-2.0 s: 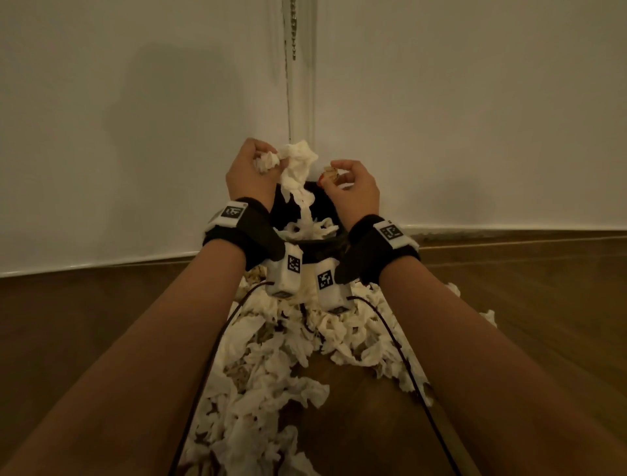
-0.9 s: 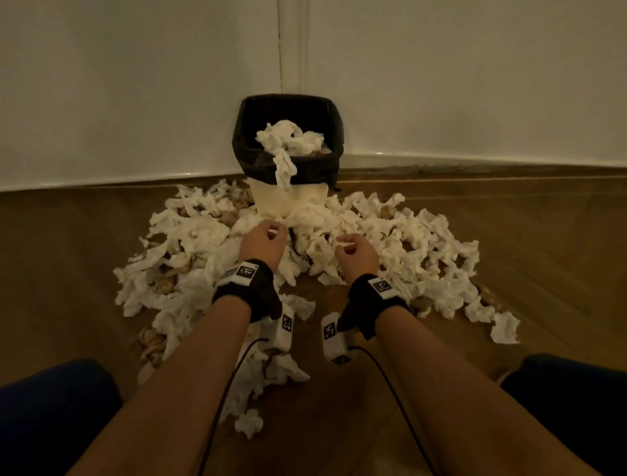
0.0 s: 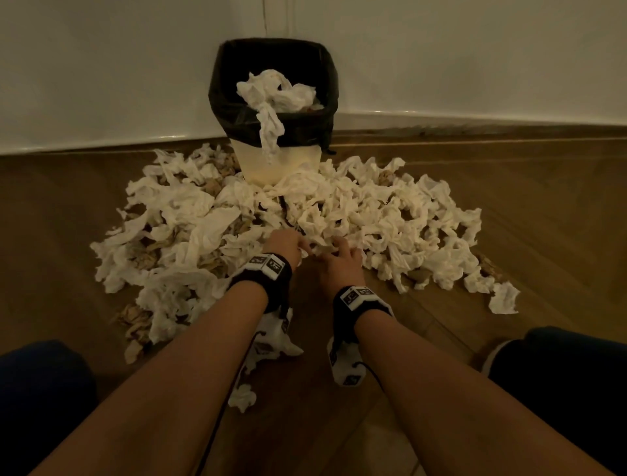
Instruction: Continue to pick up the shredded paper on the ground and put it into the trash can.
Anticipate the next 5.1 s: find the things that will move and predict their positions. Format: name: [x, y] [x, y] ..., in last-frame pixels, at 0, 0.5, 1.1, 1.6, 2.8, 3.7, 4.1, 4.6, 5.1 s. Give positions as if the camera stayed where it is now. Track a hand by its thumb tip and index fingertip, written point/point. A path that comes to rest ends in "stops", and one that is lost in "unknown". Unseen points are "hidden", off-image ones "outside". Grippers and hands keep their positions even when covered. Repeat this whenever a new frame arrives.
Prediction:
long white paper strip: [302, 248] [282, 254] [269, 199] [258, 163] [270, 88] [262, 91] stops
crumpled white paper piece: [335, 243] [344, 241] [352, 128] [368, 33] [297, 75] [295, 86] [289, 96] [310, 97] [310, 97]
left hand: [294, 246]/[305, 246] [282, 247]/[293, 242] [257, 178]/[282, 145] [216, 31]/[255, 21] [239, 31]/[246, 13] [259, 82]/[256, 80] [268, 104]/[259, 108] [287, 110]/[284, 104] [281, 174]/[284, 166]
right hand: [324, 268]/[316, 256] [341, 242]/[345, 236] [376, 146]/[359, 135] [411, 28]/[386, 24] [302, 72]/[300, 65] [244, 120]/[254, 124] [292, 108]/[300, 107] [321, 88]/[311, 89] [348, 204]/[333, 207]

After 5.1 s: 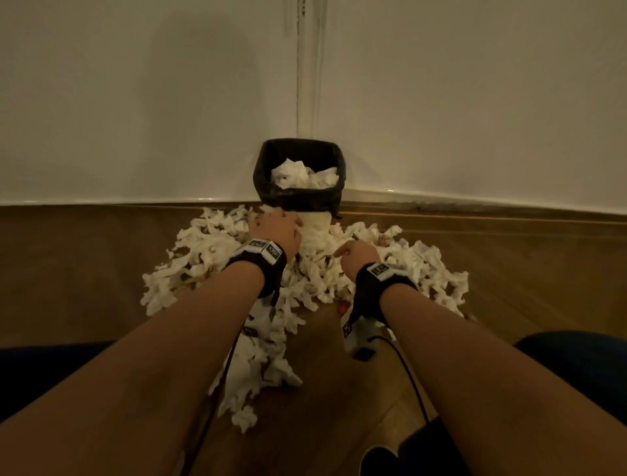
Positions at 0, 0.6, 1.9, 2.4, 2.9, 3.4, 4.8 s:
small handful of white paper shreds: hidden hidden [246, 313] [262, 278] [278, 186] [267, 127] [288, 179]
small white paper wad: hidden hidden [292, 319] [317, 274] [363, 175] [353, 158] [312, 179]
left hand: [296, 229]/[298, 224] [287, 380]/[291, 356] [234, 330]/[245, 298] [251, 277]/[264, 269] [266, 198]/[281, 183] [257, 137]/[267, 126] [296, 182]/[286, 191]
right hand: [345, 255]/[333, 257] [315, 303]/[308, 309] [302, 311]/[301, 308] [321, 277]/[321, 263] [371, 167]/[366, 169] [356, 156]/[342, 147] [301, 188]/[301, 197]

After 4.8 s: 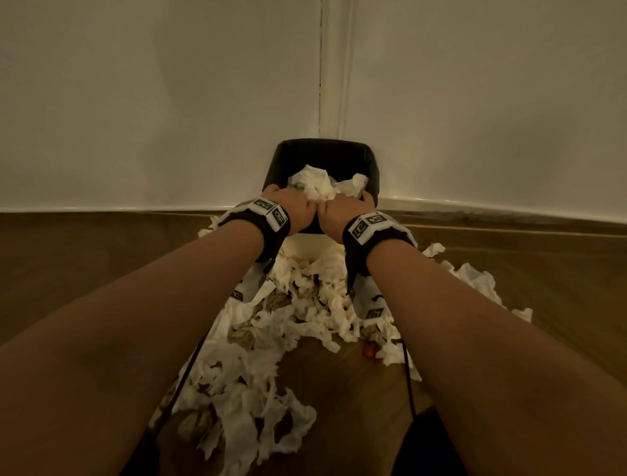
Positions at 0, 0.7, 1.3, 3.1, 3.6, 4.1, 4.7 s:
small handful of white paper shreds: hidden hidden hidden [293, 294] [294, 297] [295, 289] [297, 234]
small handful of white paper shreds: hidden hidden hidden [356, 302] [361, 298] [381, 290] [389, 202]
left hand: [315, 199]/[303, 208] [335, 275]/[337, 267] [338, 335]/[343, 318] [281, 307]/[297, 290] [299, 297]/[288, 294] [292, 288]/[306, 292] [307, 175]/[303, 166]
right hand: [321, 206]/[322, 216] [363, 228]/[366, 240] [391, 292]/[394, 306] [348, 299]/[357, 298] [358, 287]/[359, 296] [379, 281]/[372, 282] [388, 167]/[368, 174]

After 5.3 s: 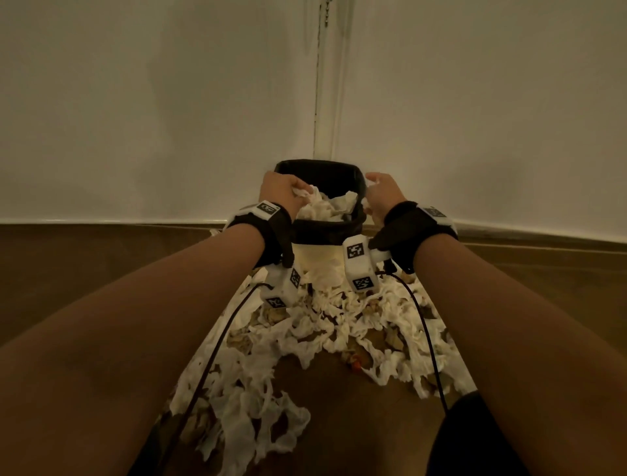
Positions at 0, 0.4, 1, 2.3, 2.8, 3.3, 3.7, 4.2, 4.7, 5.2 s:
small handful of white paper shreds: [368, 191] [352, 198] [337, 208] hidden hidden hidden hidden hidden hidden hidden
small white paper scraps: hidden hidden hidden hidden [340, 341] [332, 328] [330, 328] [335, 333] [334, 279] [316, 204]
small white paper scraps: hidden hidden hidden hidden hidden hidden hidden [375, 337] [414, 275] [430, 176]
left hand: [308, 194]/[308, 189] [319, 210]/[315, 205] [318, 215]/[310, 223] [363, 361]/[362, 338] [332, 349]/[339, 337] [333, 340]/[337, 314] [324, 333]/[331, 311] [337, 313]/[337, 326] [338, 253]/[352, 269] [301, 182]/[309, 204]
right hand: [369, 188]/[365, 178] [346, 204]/[354, 191] [325, 219]/[329, 234] [403, 337]/[397, 344] [389, 349]/[388, 339] [360, 380]/[361, 347] [372, 367]/[371, 362] [370, 321]/[378, 336] [425, 221]/[405, 254] [431, 196]/[431, 156]

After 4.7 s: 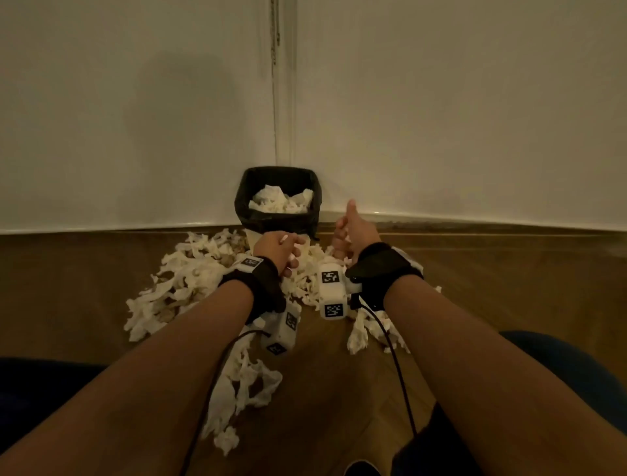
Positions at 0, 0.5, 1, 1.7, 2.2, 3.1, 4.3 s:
small white paper scraps: [291, 252] [271, 191] [256, 184] [271, 191] [264, 200] hidden hidden
small white paper scraps: [346, 240] [342, 165] [315, 173] [301, 196] [282, 200] hidden hidden
left hand: [293, 232]/[304, 244] [259, 176]/[266, 190] [253, 192]/[259, 176] [276, 201]/[276, 197] [275, 220]/[276, 215] [235, 266]/[239, 255] [190, 395]/[166, 378]
right hand: [352, 201]/[337, 224] [345, 178]/[341, 152] [315, 178]/[308, 162] [301, 190]/[297, 190] [276, 209]/[280, 210] [276, 215]/[282, 220] [256, 394]/[262, 377]

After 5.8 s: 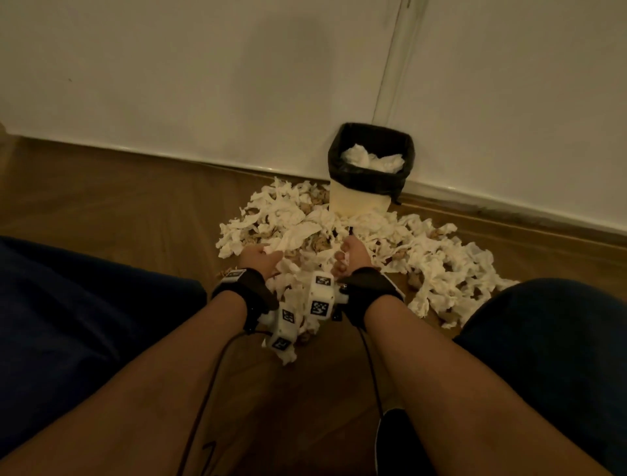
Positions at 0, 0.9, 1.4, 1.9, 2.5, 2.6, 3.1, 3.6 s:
handful of white and brown paper: [277, 267] [358, 160] [371, 157] [366, 149] [368, 158] [365, 153] [357, 158] [361, 155]
small white paper scraps: [345, 259] [464, 160] [423, 151] [397, 158] [377, 159] [379, 159] [379, 165] [373, 163]
left hand: [281, 247]/[265, 248] [354, 103]/[370, 143] [368, 145]/[373, 135] [359, 138]/[363, 125] [370, 165]/[372, 156] [372, 161]/[370, 155] [368, 167]/[364, 162] [360, 158]/[361, 155]
right hand: [340, 240]/[340, 249] [464, 147]/[456, 147] [429, 142]/[422, 137] [403, 156]/[396, 151] [380, 163]/[377, 165] [378, 161]/[376, 166] [368, 184]/[370, 183] [377, 181]/[379, 158]

